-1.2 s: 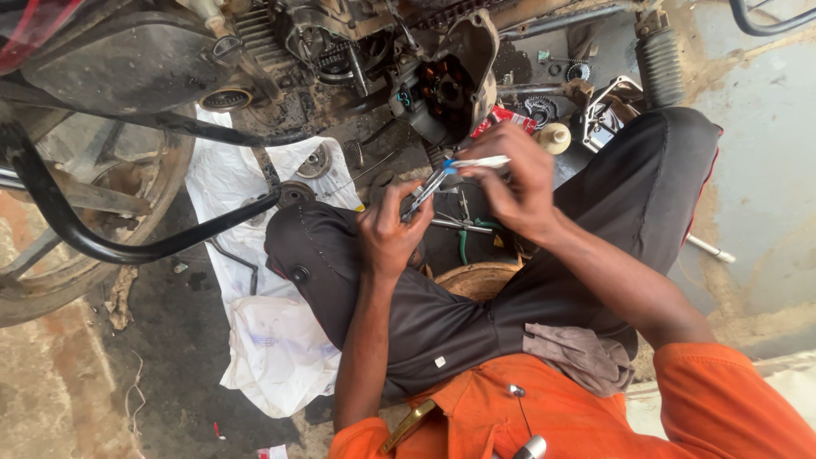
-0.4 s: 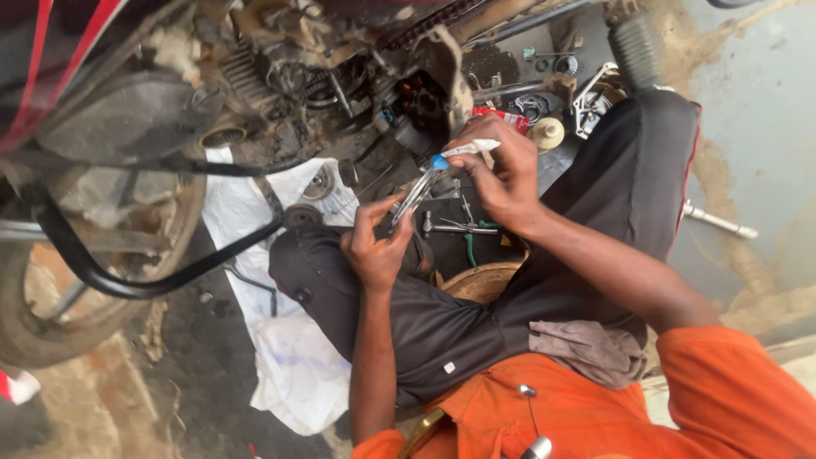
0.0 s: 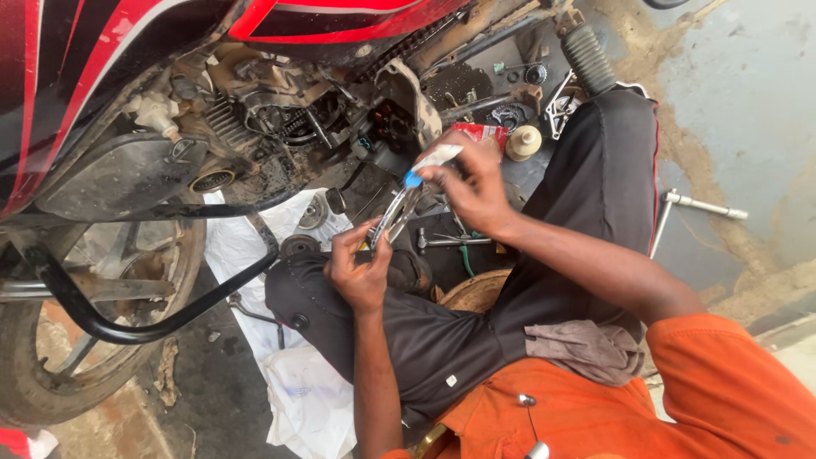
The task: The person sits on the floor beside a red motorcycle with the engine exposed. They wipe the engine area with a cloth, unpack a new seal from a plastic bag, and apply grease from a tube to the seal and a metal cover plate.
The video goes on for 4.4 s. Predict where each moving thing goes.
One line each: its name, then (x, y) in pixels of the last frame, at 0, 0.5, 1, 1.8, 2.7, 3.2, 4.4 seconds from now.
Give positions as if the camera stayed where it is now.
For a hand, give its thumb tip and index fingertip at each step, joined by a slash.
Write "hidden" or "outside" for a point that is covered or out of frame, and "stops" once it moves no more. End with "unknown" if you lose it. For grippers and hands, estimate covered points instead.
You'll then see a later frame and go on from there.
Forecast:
round metal cover plate: (395, 214) (392, 214) (384, 218) (370, 208) (387, 184) (383, 186) (389, 204)
white tube with blue nozzle: (433, 161) (440, 146) (439, 149) (441, 151) (435, 235) (422, 258) (450, 195)
left hand: (383, 231)/(367, 227) (372, 237)/(356, 232) (360, 243)/(342, 239) (339, 225)/(339, 207) (356, 206)/(355, 197) (354, 208)/(355, 199) (355, 217)/(357, 204)
right hand: (425, 168)/(427, 165) (426, 158)/(429, 155) (430, 155)/(435, 151) (428, 160)/(432, 154) (415, 225)/(418, 220) (420, 251)/(410, 243) (430, 198)/(439, 189)

